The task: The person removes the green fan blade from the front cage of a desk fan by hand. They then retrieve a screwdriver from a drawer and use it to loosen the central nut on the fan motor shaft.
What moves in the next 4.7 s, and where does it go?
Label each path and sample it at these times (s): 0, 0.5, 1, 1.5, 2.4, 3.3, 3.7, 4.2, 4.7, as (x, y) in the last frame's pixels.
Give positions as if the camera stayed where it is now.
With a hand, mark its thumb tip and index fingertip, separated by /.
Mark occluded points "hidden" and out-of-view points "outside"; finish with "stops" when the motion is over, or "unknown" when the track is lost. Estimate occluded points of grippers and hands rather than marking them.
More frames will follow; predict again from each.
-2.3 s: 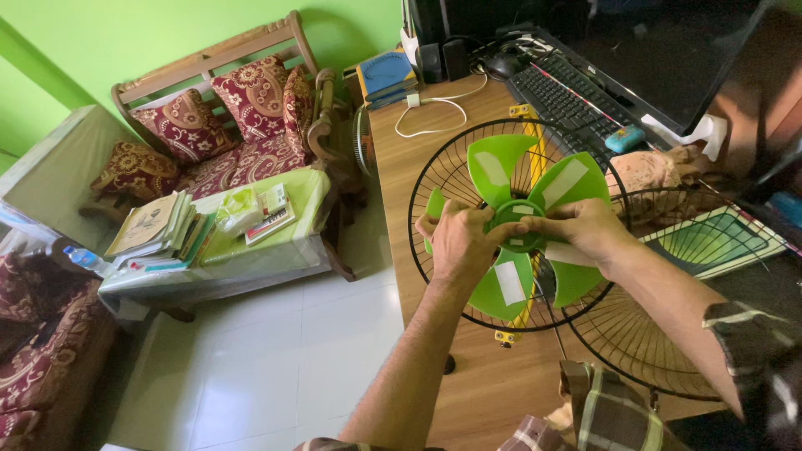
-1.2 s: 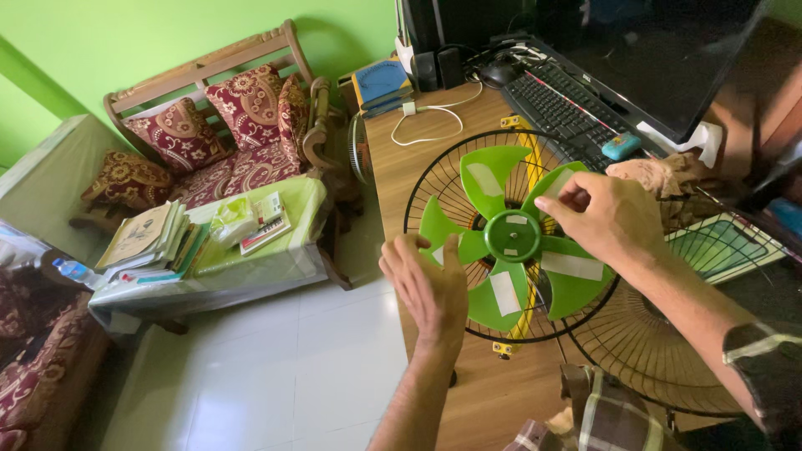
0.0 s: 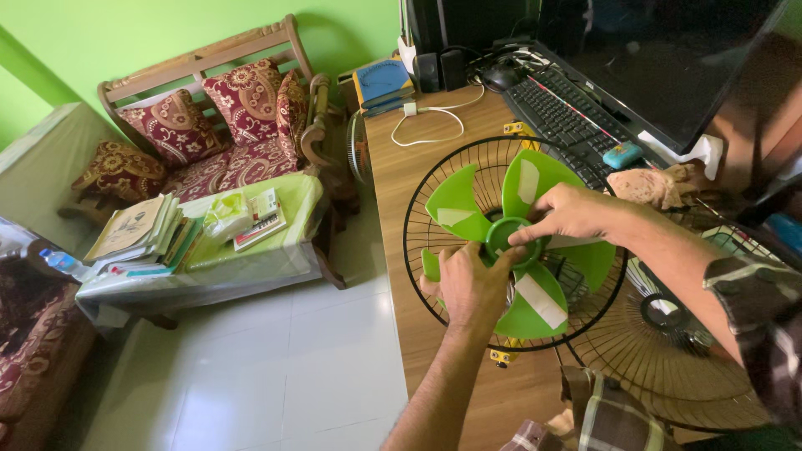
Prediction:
green five-blade fan propeller: (513, 243) (519, 246) (519, 244) (519, 248) (521, 248) (526, 228) (510, 234) (490, 230) (482, 238)
yellow desk fan with black wire cage: (514, 247) (519, 248) (523, 247) (526, 249) (531, 251) (538, 228) (535, 238) (528, 247) (528, 248)
left hand: (525, 254)/(493, 255) (524, 255)/(493, 245) (528, 254)/(499, 238) (529, 252)/(503, 240) (490, 249)/(445, 225) (568, 247)/(497, 207) (549, 256)/(486, 217) (525, 248)/(476, 220) (513, 243)/(488, 246)
right hand: (516, 246)/(526, 232) (525, 246)/(522, 233) (530, 245)/(537, 235) (530, 243)/(546, 227) (592, 141)/(596, 146) (625, 204)/(619, 204) (606, 214)/(599, 215) (607, 230)/(598, 226) (592, 243)/(591, 241)

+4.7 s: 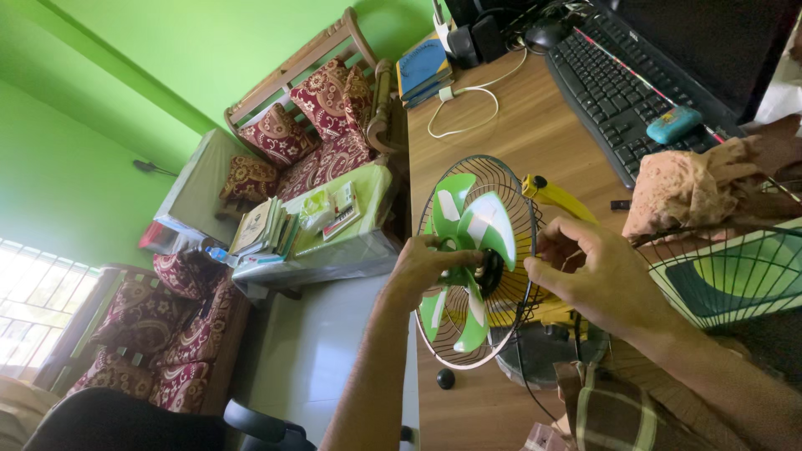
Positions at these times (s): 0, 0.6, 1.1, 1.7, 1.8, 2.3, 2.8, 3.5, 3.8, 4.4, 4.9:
green five-blade fan propeller: (449, 254) (452, 259) (451, 259) (458, 264) stops
left hand: (476, 258)/(464, 257) (459, 236)/(458, 254) (454, 236)/(457, 255) (460, 236)/(465, 250) (460, 237)/(466, 248) (460, 235)/(467, 248) (459, 237)/(463, 247) (461, 258)/(463, 258) (456, 258)/(465, 257) (450, 259)/(462, 261) (445, 265)/(459, 260)
right hand: (526, 267)/(536, 262) (523, 259)/(537, 242) (506, 280)/(503, 271) (455, 231)/(468, 268) (444, 226)/(455, 284) (447, 222)/(450, 261) (448, 229)/(457, 255) (449, 220)/(453, 258) (458, 237)/(461, 259) (458, 244)/(457, 263) (466, 252)/(498, 249)

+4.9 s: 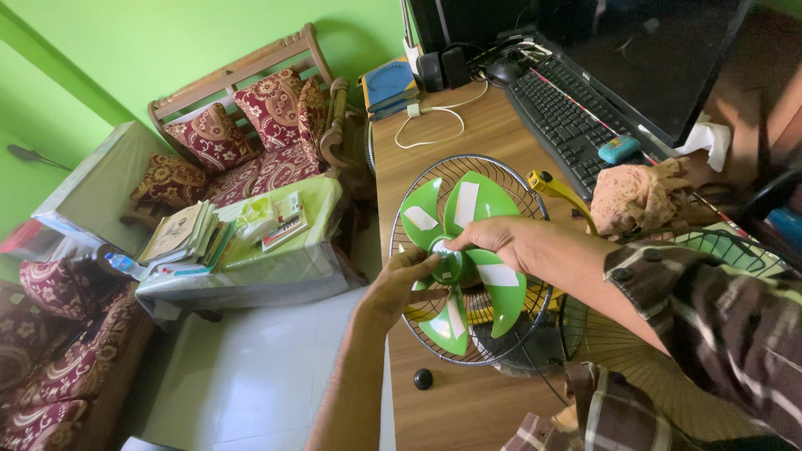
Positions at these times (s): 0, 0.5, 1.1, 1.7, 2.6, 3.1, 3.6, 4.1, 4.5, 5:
green five-blade fan propeller: (446, 261) (445, 261) (449, 259) (450, 259) (454, 255) (455, 251) (454, 247) stops
yellow desk fan with black wire cage: (470, 263) (472, 264) (474, 261) (473, 260) (478, 256) (479, 255) stops
left hand: (435, 255)/(444, 254) (435, 252)/(441, 265) (447, 259)/(445, 257) (440, 252)/(444, 262) (450, 253)/(449, 258) (449, 251)/(440, 236) (450, 247)/(407, 228) (456, 254)/(373, 236) (456, 251)/(390, 225) (451, 245)/(444, 243)
right hand: (450, 249)/(474, 251) (445, 241)/(450, 260) (452, 240)/(463, 248) (448, 242)/(460, 258) (458, 239)/(469, 249) (450, 220)/(456, 253) (493, 244)/(494, 231) (472, 205)/(501, 198) (485, 235)/(515, 241) (501, 263)/(502, 240)

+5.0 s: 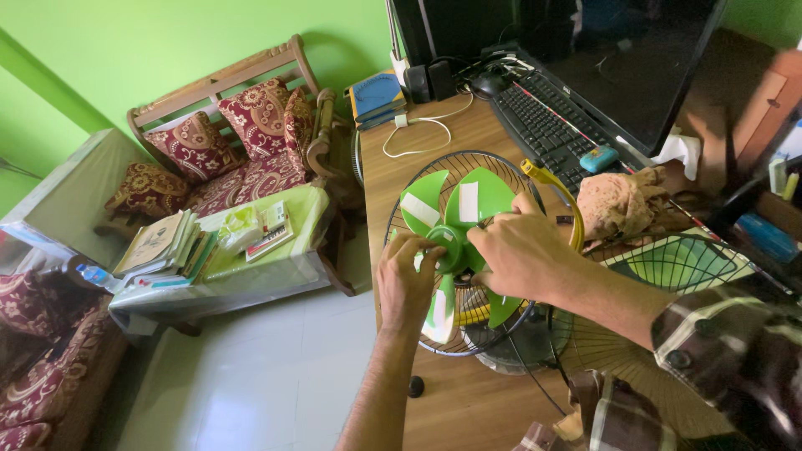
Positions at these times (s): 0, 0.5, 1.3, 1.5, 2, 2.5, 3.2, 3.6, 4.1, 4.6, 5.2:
left hand: (438, 249)/(431, 248) (454, 250)/(439, 243) (465, 247)/(435, 232) (470, 261)/(432, 230) (465, 265)/(431, 213) (463, 278)/(445, 222) (468, 254)/(423, 222) (456, 275)/(425, 215) (464, 262)/(432, 214) (467, 275)/(421, 210) (461, 232)/(422, 241)
right hand: (486, 267)/(487, 245) (481, 261)/(488, 243) (476, 226)/(470, 211) (482, 215)/(477, 208) (470, 237)/(472, 226) (477, 232)/(471, 208) (477, 191)/(479, 192) (470, 225)/(476, 218) (476, 208)/(469, 182) (484, 185)/(486, 184) (472, 206)/(472, 201)

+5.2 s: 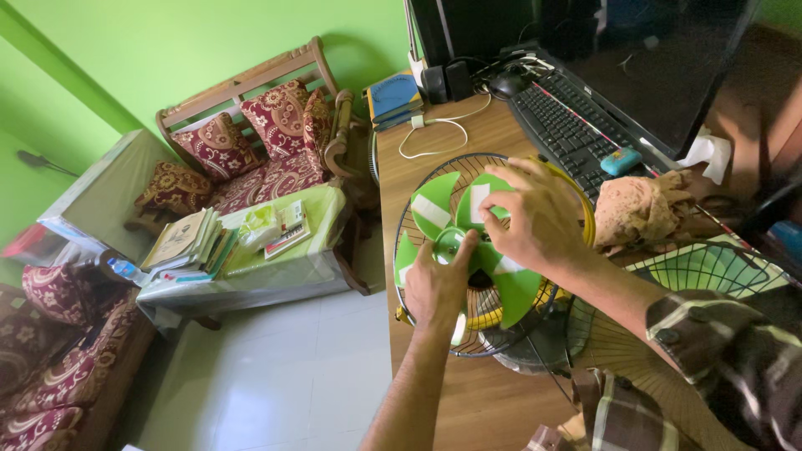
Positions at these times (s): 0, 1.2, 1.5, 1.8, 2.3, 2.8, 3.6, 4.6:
green five-blade fan propeller: (454, 247) (455, 258) (453, 265) (477, 273) (479, 280) (486, 277) (482, 271) (473, 282)
yellow desk fan with black wire cage: (480, 254) (468, 253) (464, 258) (482, 268) (476, 280) (485, 277) (479, 274) (503, 282)
left hand: (475, 239)/(435, 247) (381, 249)/(351, 251) (382, 258)/(391, 263) (380, 269)/(403, 272) (393, 251)/(422, 251) (401, 267)/(416, 266) (394, 263)/(410, 261) (473, 274)/(490, 263)
right hand: (486, 213)/(486, 209) (481, 235)/(492, 227) (470, 249)/(487, 232) (445, 299)/(497, 251) (452, 302)/(497, 262) (457, 290)/(509, 270) (458, 292)/(491, 255) (455, 315)/(479, 251)

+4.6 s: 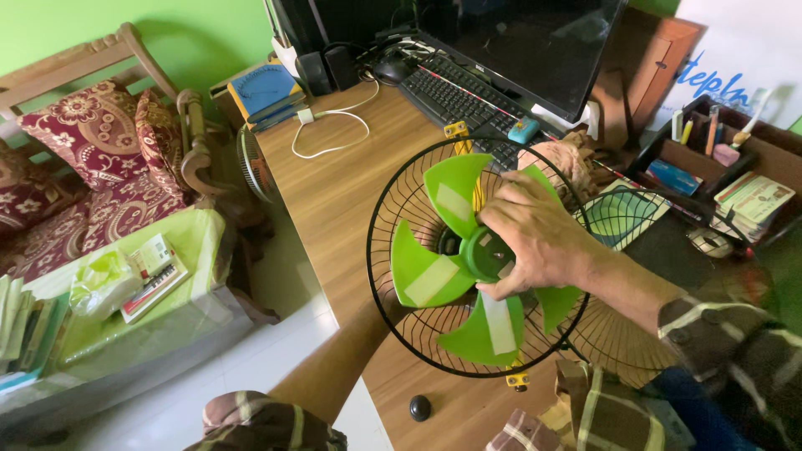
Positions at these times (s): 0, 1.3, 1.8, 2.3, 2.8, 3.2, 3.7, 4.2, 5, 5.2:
green five-blade fan propeller: (493, 253) (494, 242) (496, 248) (495, 247) (492, 247) (487, 247) (498, 249) (512, 234) (513, 247) (517, 245)
yellow desk fan with black wire cage: (476, 254) (476, 241) (475, 245) (472, 245) (472, 244) (471, 246) (481, 247) (482, 244) stops
left hand: (446, 254)/(457, 239) (413, 260)/(422, 249) (453, 253)/(463, 244) (449, 258)/(457, 246) (457, 260)/(460, 243) (463, 267)/(461, 244) (468, 271)/(458, 237) (473, 275)/(460, 234) (467, 277)/(449, 229) (452, 282)/(425, 232)
right hand: (482, 291)/(491, 220) (467, 269)/(512, 189) (466, 243)/(528, 263) (512, 288)/(443, 227) (489, 224)/(534, 227) (464, 266)/(512, 210) (486, 283)/(488, 218) (496, 265)/(511, 194) (502, 279)/(514, 206) (503, 278)/(517, 207)

